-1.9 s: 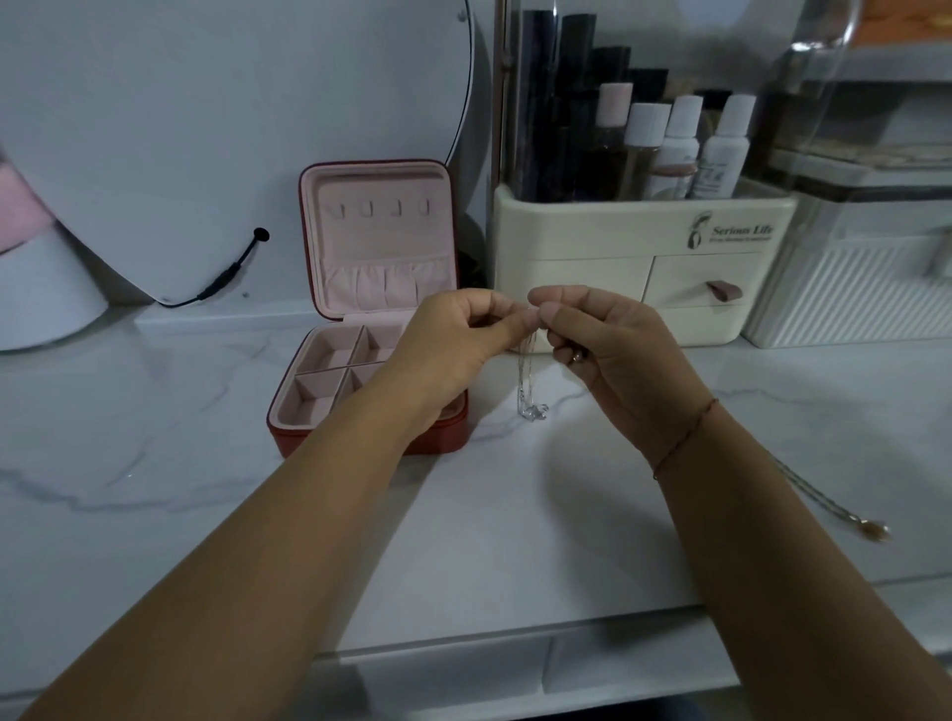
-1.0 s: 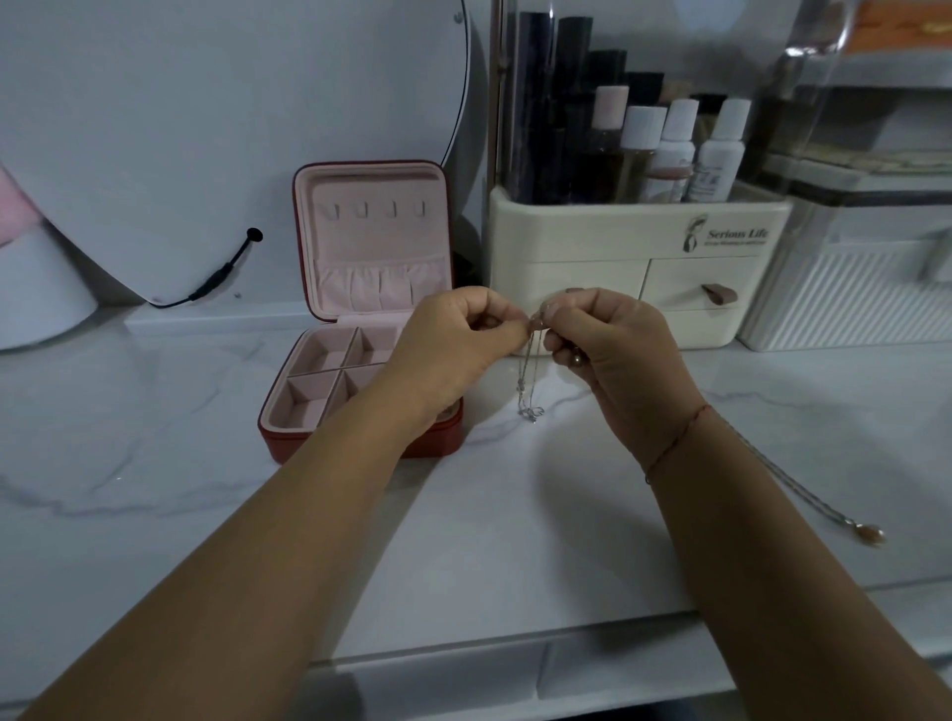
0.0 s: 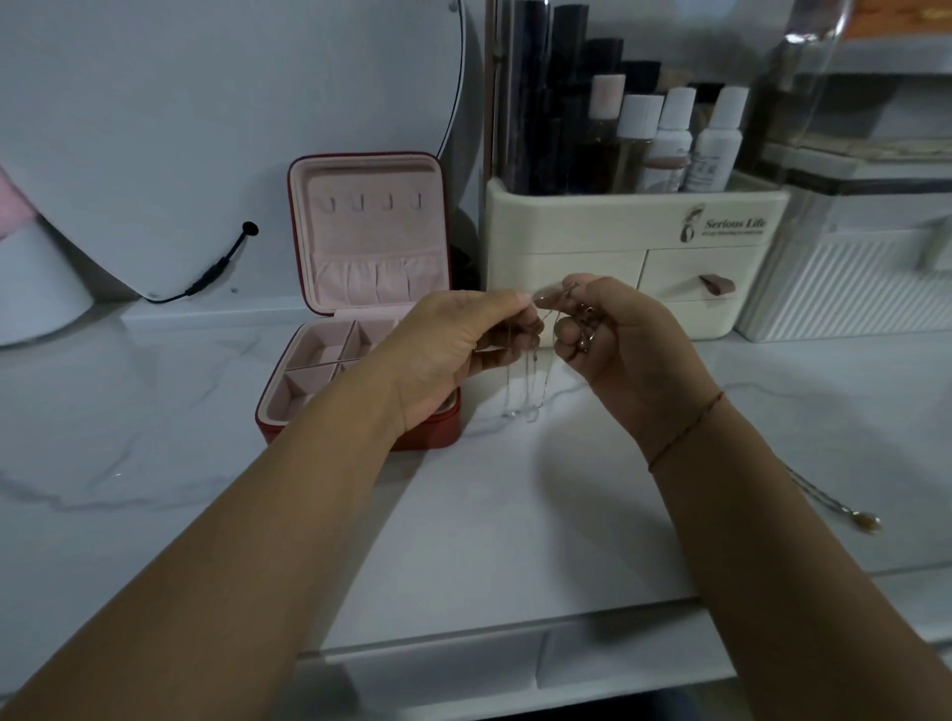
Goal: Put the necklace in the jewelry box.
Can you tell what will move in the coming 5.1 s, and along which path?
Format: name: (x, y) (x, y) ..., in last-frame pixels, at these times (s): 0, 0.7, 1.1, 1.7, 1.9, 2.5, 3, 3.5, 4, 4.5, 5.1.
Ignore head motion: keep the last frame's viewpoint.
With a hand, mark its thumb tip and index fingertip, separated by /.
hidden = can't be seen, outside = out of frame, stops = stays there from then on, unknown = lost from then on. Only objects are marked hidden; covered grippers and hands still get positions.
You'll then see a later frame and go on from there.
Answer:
thin silver chain necklace with pendant: (530, 357) (543, 301) (535, 344) (509, 358) (518, 362) (536, 364) (541, 365) (528, 366) (534, 362) (528, 360) (535, 366)
left hand: (526, 299)/(536, 322) (471, 249)/(486, 272) (533, 315)/(514, 338) (524, 313)/(528, 311) (527, 322)/(528, 314) (536, 319)/(541, 321) (544, 321)/(546, 324) (527, 311)/(534, 313) (527, 312)/(536, 319) (525, 312)/(534, 325) (526, 320)/(537, 325)
right hand: (566, 291)/(560, 282) (597, 304)/(593, 303) (567, 297)/(559, 289) (541, 313)/(546, 299) (545, 296)/(552, 281) (551, 286)/(548, 271) (554, 287)/(556, 271) (541, 300)/(542, 286) stops

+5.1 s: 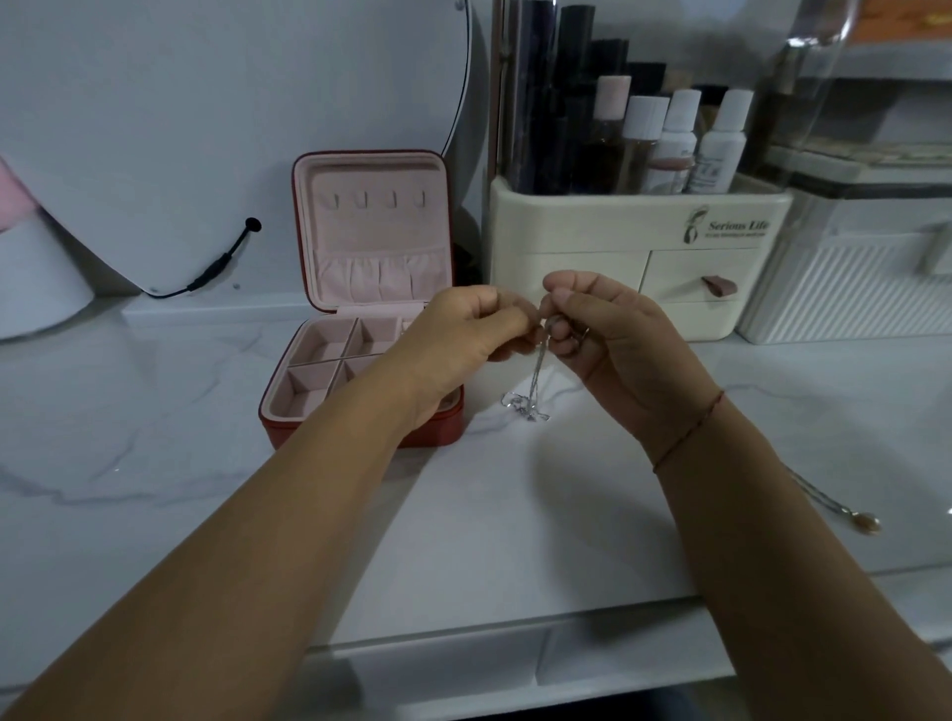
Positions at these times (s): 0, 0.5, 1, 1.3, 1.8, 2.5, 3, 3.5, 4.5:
thin silver chain necklace with pendant: (538, 366) (533, 372) (532, 372) (533, 372) (530, 374) (541, 378) (530, 354) (551, 328) (560, 351)
left hand: (529, 319)/(541, 324) (541, 326)/(548, 332) (531, 334)/(547, 346) (537, 331)/(553, 348) (536, 338)/(553, 341) (545, 334)/(554, 339) (529, 305)/(539, 316) (474, 264)/(487, 265) (549, 312)/(549, 300)
right hand: (551, 297)/(546, 282) (555, 295)/(555, 273) (548, 295)/(541, 277) (551, 292)/(544, 276) (548, 295)/(544, 276) (554, 333)/(546, 327) (541, 288)/(538, 303) (607, 273)/(602, 279) (561, 273)/(570, 280)

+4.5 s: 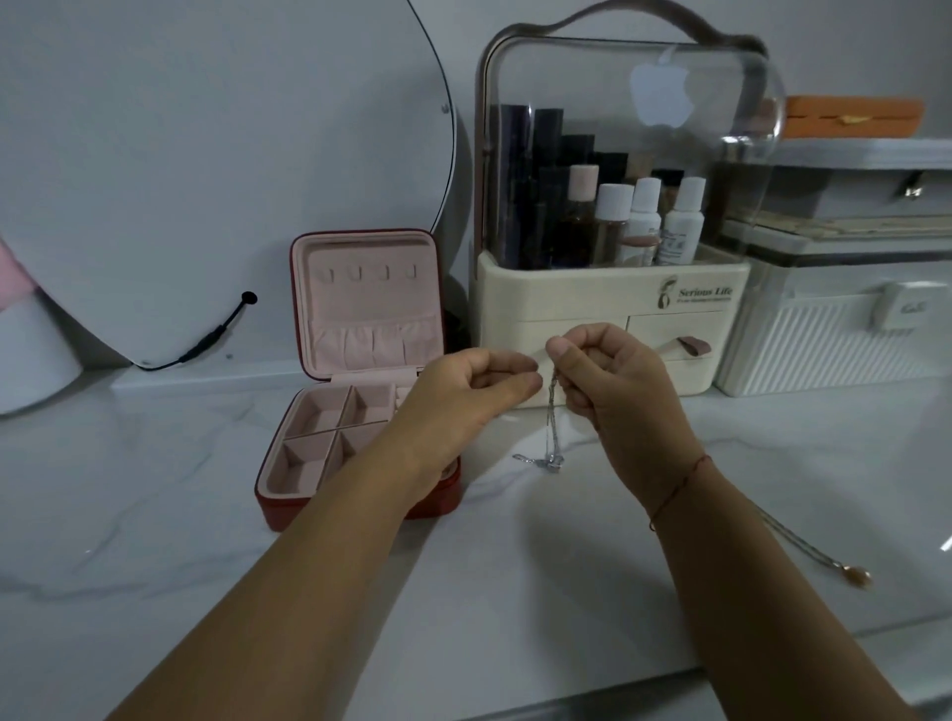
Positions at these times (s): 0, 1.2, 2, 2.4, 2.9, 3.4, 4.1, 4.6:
thin silver chain necklace with pendant: (552, 416) (534, 388) (554, 360) (543, 407) (522, 423) (522, 412) (502, 412) (509, 384)
left hand: (539, 379)/(539, 367) (515, 376)/(535, 393) (471, 324)/(488, 330) (535, 372)/(546, 360) (524, 370)/(533, 375) (524, 373)/(528, 373) (495, 338)/(507, 363) (454, 311)/(452, 341)
right hand: (549, 342)/(557, 349) (593, 333)/(592, 319) (632, 343)/(631, 325) (565, 333)/(569, 319) (532, 364)/(531, 345) (549, 343)/(550, 321) (511, 370)/(489, 357) (520, 343)/(503, 354)

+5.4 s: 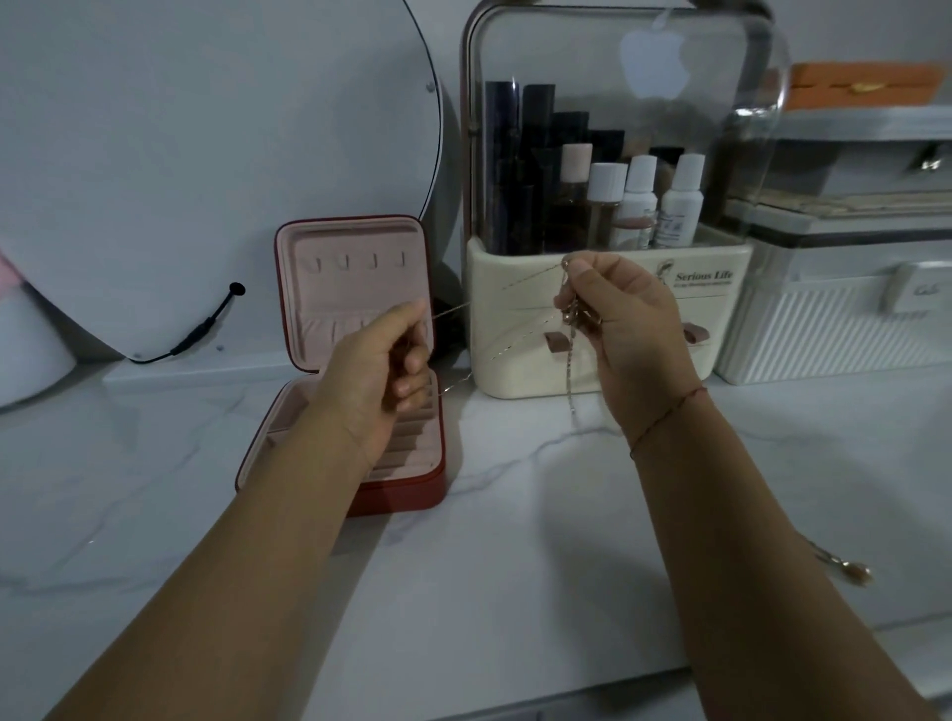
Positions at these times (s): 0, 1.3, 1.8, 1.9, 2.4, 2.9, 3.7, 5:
thin silver chain necklace with pendant: (521, 315) (485, 362) (477, 357) (478, 358) (494, 378) (484, 348) (499, 387) (514, 389)
left hand: (424, 301)/(423, 337) (488, 338)/(493, 346) (466, 336)/(477, 335) (461, 331)/(473, 334) (468, 326)/(481, 335) (468, 332)/(483, 333) (465, 315)/(470, 328) (494, 333)/(498, 331)
right hand: (571, 266)/(559, 267) (493, 335)/(486, 318) (495, 345)/(479, 319) (496, 344)/(480, 321) (496, 365)/(469, 347) (507, 337)/(501, 325) (492, 355)/(476, 352) (497, 316)/(495, 306)

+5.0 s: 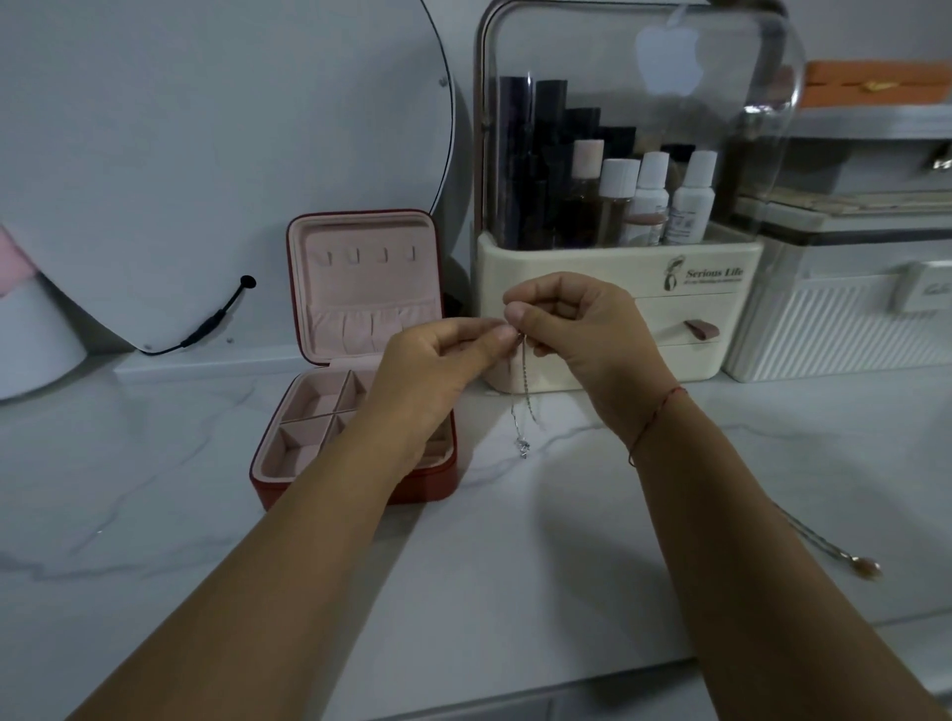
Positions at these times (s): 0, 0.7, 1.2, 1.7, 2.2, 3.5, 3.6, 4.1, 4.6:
thin silver chain necklace with pendant: (525, 384) (491, 367) (495, 349) (476, 386) (476, 380) (516, 342) (504, 340) (477, 360) (504, 323)
left hand: (507, 327)/(510, 326) (488, 339)/(492, 334) (451, 309)/(461, 319) (466, 308)/(492, 312) (462, 300)/(493, 288) (485, 319)/(492, 305) (498, 321)/(504, 307) (477, 315)/(493, 319) (425, 316)/(444, 319)
right hand: (509, 310)/(507, 300) (519, 317)/(516, 300) (530, 310)/(513, 302) (519, 319)/(504, 297) (480, 378)/(464, 384) (527, 302)/(507, 287) (518, 311)/(500, 285) (505, 324)/(497, 320) (550, 277)/(533, 299)

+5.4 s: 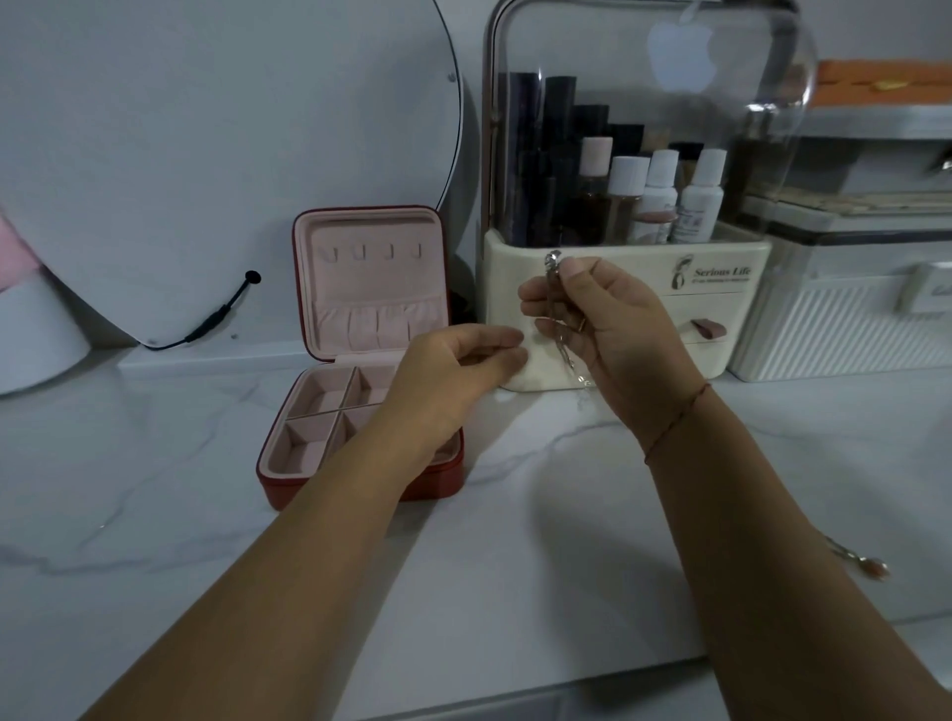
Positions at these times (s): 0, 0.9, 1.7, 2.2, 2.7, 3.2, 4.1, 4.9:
thin silver chain necklace with pendant: (562, 327) (533, 350) (525, 357) (522, 318) (517, 319) (541, 315) (540, 349) (516, 337)
left hand: (527, 348)/(526, 329) (521, 349)/(517, 338) (519, 350)/(524, 354) (490, 318)/(502, 329) (460, 296)/(461, 309) (467, 319)/(477, 338) (534, 340)/(532, 323) (505, 328)/(529, 323)
right hand: (566, 262)/(538, 280) (548, 277)/(532, 300) (543, 279)/(529, 301) (545, 284)/(545, 307) (550, 281)/(542, 308) (589, 268)/(577, 288) (545, 266)/(543, 289) (547, 270)/(548, 292)

